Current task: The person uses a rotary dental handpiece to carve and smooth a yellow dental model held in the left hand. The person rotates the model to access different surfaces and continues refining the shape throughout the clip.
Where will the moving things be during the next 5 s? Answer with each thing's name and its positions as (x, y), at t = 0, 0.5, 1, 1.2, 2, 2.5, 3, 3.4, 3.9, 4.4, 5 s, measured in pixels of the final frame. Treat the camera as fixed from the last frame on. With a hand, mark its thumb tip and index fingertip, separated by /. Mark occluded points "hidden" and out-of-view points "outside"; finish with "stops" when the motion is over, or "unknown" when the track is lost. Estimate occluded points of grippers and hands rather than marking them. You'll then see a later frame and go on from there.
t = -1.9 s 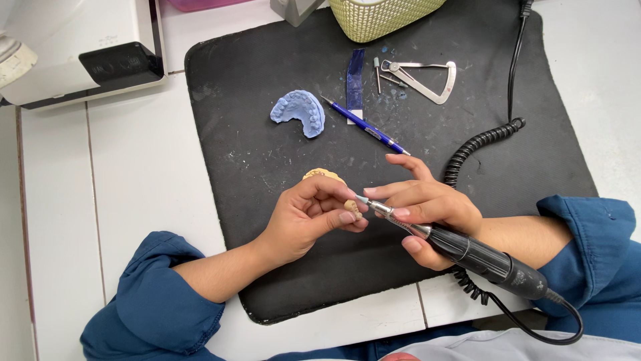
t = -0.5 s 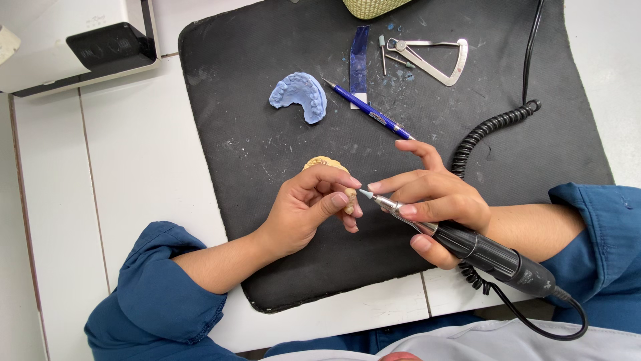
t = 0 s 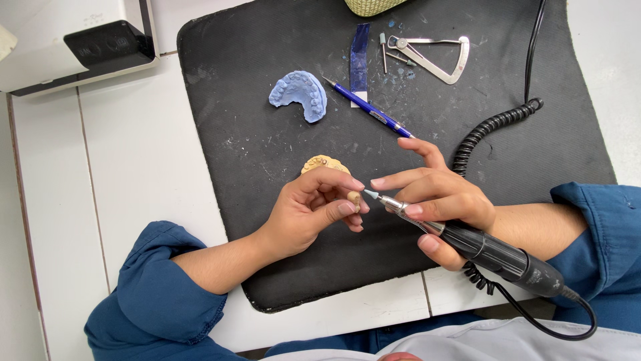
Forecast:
black and silver rotary dental handpiece: (474, 246) (471, 245) (470, 246) (471, 246) (482, 222) (480, 228) (478, 229) (475, 229) (472, 231) stops
small yellowish dental model piece: (354, 200) (350, 204) (350, 206) (348, 204) (344, 188) (348, 194) (343, 190) (345, 196) (349, 199) stops
left hand: (347, 208)/(358, 189) (358, 219)/(358, 198) (360, 216)/(361, 192) (358, 213)/(361, 187) (348, 200)/(357, 169) (349, 202)/(362, 165) (346, 197)/(356, 164) (348, 206)/(356, 179) (351, 211)/(357, 182) (350, 210)/(354, 185) (351, 211)/(353, 187)
right hand: (423, 236)/(417, 214) (420, 236)/(413, 214) (416, 233)/(408, 212) (419, 233)/(409, 212) (429, 212)/(417, 195) (419, 220)/(410, 209) (421, 220)/(413, 209) (422, 224)/(412, 211) (417, 225)/(406, 212) (417, 227)/(406, 212) (416, 230)/(404, 215)

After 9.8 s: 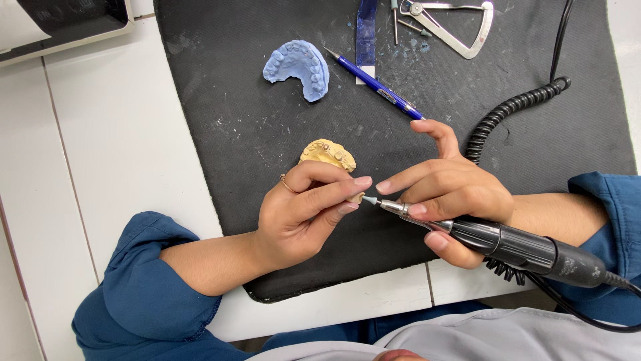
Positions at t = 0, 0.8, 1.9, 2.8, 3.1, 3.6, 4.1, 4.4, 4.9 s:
black and silver rotary dental handpiece: (493, 241) (490, 247) (488, 251) stops
small yellowish dental model piece: (357, 198) (363, 195) (362, 196) (363, 197) (362, 197) (361, 202) (359, 207) stops
left hand: (354, 205)/(363, 184) (354, 211)/(354, 204) (357, 214)/(361, 208) (352, 213)/(365, 209) (354, 213)/(365, 208) (356, 216)/(364, 205) (358, 215)/(366, 200) (357, 213)/(365, 195) (357, 211)/(364, 191)
right hand: (432, 229)/(417, 211) (433, 234)/(424, 216) (430, 237)/(423, 222) (422, 237)/(416, 220) (423, 236)/(416, 218) (425, 239)/(418, 220) stops

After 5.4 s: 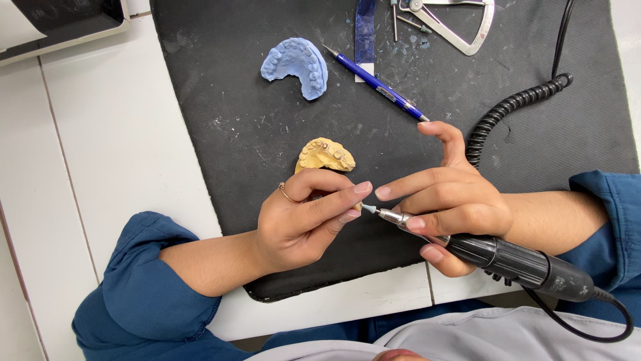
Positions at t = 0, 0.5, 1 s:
left hand: (356, 210)/(365, 190) (355, 211)/(365, 191) (355, 212)/(361, 206)

